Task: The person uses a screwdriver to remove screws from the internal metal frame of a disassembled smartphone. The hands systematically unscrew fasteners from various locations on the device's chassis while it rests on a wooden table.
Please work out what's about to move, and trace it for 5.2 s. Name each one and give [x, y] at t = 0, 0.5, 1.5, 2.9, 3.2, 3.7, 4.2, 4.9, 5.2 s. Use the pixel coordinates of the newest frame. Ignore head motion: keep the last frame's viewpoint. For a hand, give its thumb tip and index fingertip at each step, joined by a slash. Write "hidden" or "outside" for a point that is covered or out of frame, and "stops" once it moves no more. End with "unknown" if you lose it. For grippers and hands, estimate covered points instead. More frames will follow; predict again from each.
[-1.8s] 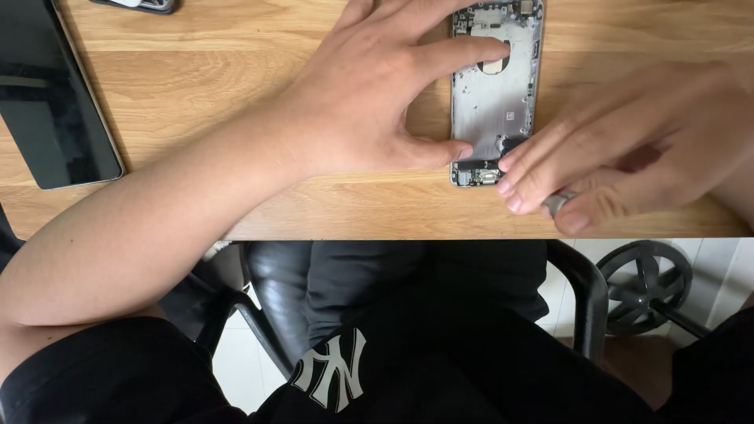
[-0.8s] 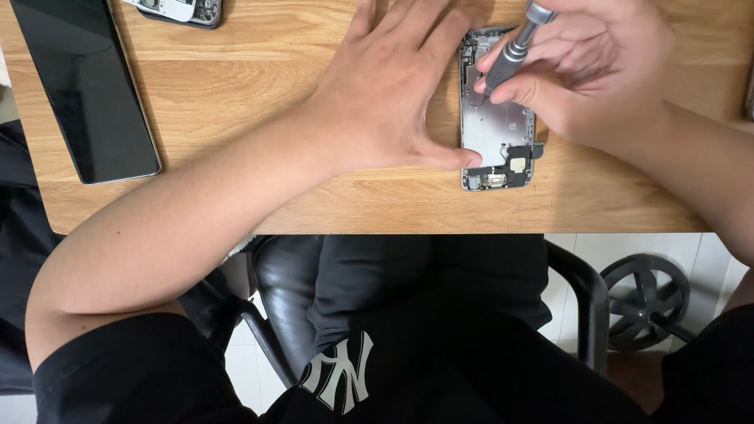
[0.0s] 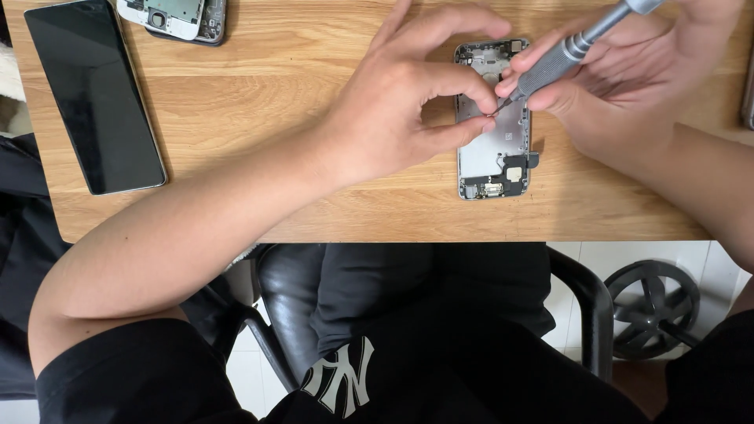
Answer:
gray metal precision screwdriver: [573, 49] [571, 49] [568, 60] [482, 176] [485, 195] [502, 196] [483, 189] [518, 41] [519, 40]
left hand: [495, 125]/[489, 118] [496, 121]/[491, 113] [494, 135]/[495, 110] [468, 106]/[471, 85] [467, 108]/[472, 84] [474, 104]/[479, 80] [469, 106]/[476, 71] [465, 91]/[477, 70] [461, 92]/[475, 70]
right hand: [520, 85]/outside [509, 92]/[534, 75] [515, 90]/outside [508, 189]/[487, 165] [501, 246]/[500, 205] [530, 212]/[492, 198] [486, 203]/[479, 191] [482, 69]/[505, 73] [481, 71]/[500, 70]

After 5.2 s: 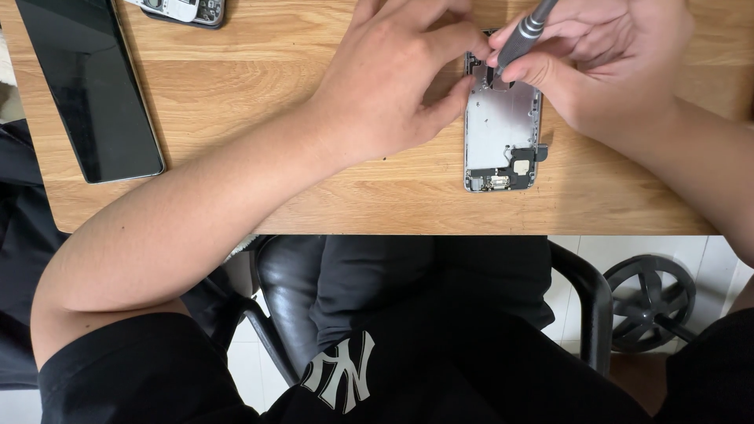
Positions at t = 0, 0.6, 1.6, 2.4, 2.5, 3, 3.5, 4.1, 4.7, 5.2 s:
gray metal precision screwdriver: [530, 27] [561, 53] [557, 55] [568, 72] [569, 95] [518, 176] [518, 184] [519, 189] [525, 199] [512, 190]
left hand: [469, 81]/[484, 58] [497, 101]/[495, 93] [496, 104]/[496, 98] [482, 140]/[504, 85] [480, 142]/[504, 86] [476, 139]/[492, 86] stops
right hand: [490, 59]/[510, 58] [523, 57]/[606, 11] [505, 77]/[603, 10] [589, 53]/[548, 71] [597, 81]/[524, 110] [553, 185]/[507, 176] [543, 196]/[497, 173] [552, 222]/[529, 167] [545, 227]/[512, 190] [530, 197]/[507, 200]

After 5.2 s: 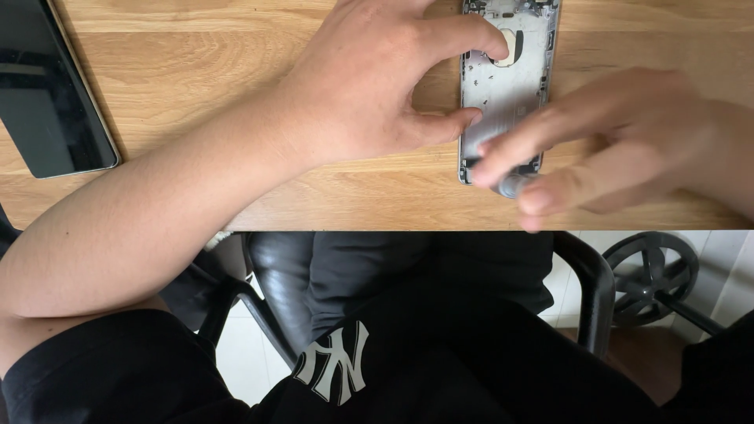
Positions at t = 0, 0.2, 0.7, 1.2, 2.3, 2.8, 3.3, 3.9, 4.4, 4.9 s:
gray metal precision screwdriver: [514, 185] [517, 146] [546, 22] [530, 47] [601, 18] [596, 24] [588, 42] [584, 103] [572, 133] [561, 140]
left hand: [475, 121]/[491, 54] [478, 122]/[494, 57] [472, 38]/[462, 37] [468, 41]/[472, 50] [503, 132]/[500, 111] [502, 130]/[502, 113] [503, 129]/[504, 115] [485, 139]/[488, 118] [486, 145]/[505, 143] [487, 150]/[508, 145]
right hand: [535, 194]/[508, 197] [520, 158]/[499, 151] [513, 59]/[505, 55] [503, 88]/outside [549, 64]/[569, 8] [545, 74]/outside [539, 86]/outside [655, 89]/[545, 101] [620, 136]/[536, 128] [611, 151]/[537, 127]

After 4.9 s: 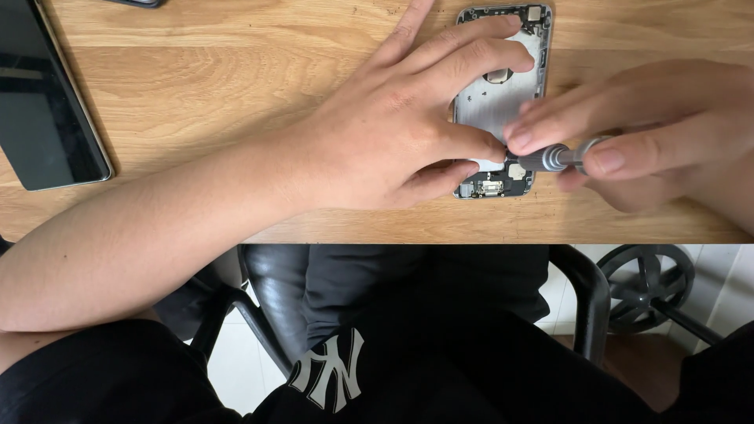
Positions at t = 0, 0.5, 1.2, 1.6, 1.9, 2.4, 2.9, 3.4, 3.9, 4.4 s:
gray metal precision screwdriver: [554, 158] [555, 168] [573, 174] [551, 167] [577, 90] outside outside [593, 28] [610, 26] [586, 38]
left hand: [480, 168]/[501, 165] [482, 170]/[499, 168] [477, 111]/[471, 127] [439, 51]/[460, 47] [438, 55]/[466, 54] [448, 66]/[471, 47] [457, 70]/[480, 51] [502, 98]/[503, 79] [501, 106]/[505, 79] [503, 99]/[496, 87]
right hand: [602, 170]/[530, 145] [597, 193]/[621, 161] [612, 199]/[547, 174] [563, 203]/[521, 146] [572, 111]/[541, 134] [506, 29]/[511, 14] [518, 28]/[512, 11] [537, 44]/outside [543, 47]/outside outside/[553, 89]

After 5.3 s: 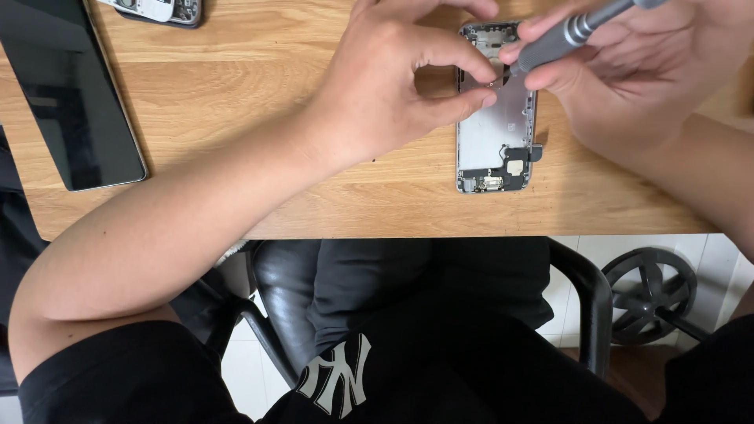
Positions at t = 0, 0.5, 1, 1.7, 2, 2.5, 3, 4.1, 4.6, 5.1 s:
gray metal precision screwdriver: [575, 31] [534, 43] [548, 55] [545, 59] [546, 57] [545, 57] [555, 74] [520, 153] [519, 175] [524, 173]
left hand: [500, 94]/[495, 85] [475, 68]/[483, 69] [483, 113]/[484, 103] [481, 109]/[488, 102] [485, 110]/[490, 103] [484, 108]/[489, 103] [479, 117]/[488, 90] [470, 134]/[477, 100] stops
right hand: [517, 56]/outside [500, 71]/[523, 61] [514, 70]/[604, 16] [598, 34]/[524, 89] [530, 62]/[605, 20] [521, 64]/[601, 22] [567, 60]/[537, 74] [537, 163]/[539, 136] [553, 189]/[525, 180] [547, 205]/[537, 147]

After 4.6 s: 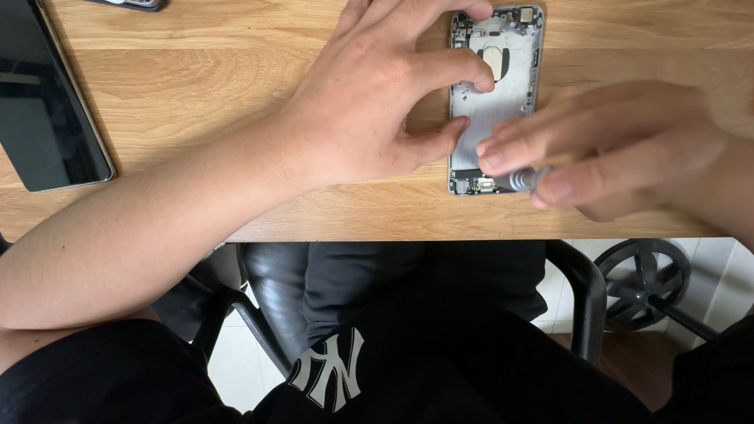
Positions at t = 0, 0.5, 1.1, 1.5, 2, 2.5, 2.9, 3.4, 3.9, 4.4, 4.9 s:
gray metal precision screwdriver: [520, 180] [526, 180] [527, 182] [515, 158] [527, 20] [560, 20] [576, 41] [568, 40] [576, 67] [565, 140] [565, 136]
left hand: [460, 130]/[475, 97] [464, 132]/[477, 97] [464, 132]/[483, 86] [474, 146]/[485, 4] [466, 137]/[480, 8] [474, 125]/[481, 48] [488, 104]/[487, 89] [488, 102]/[493, 88] [479, 124]/[482, 92] [478, 173]/[499, 154] [478, 166]/[495, 153]
right hand: [556, 197]/[526, 186] [549, 214]/[541, 152] [562, 210]/[547, 144] [532, 169]/[531, 135] [494, 57]/[487, 52] [508, 49]/[509, 41] [517, 60]/outside [523, 60]/outside [650, 29]/[532, 84] [602, 142]/[541, 140] [558, 162]/[587, 128]

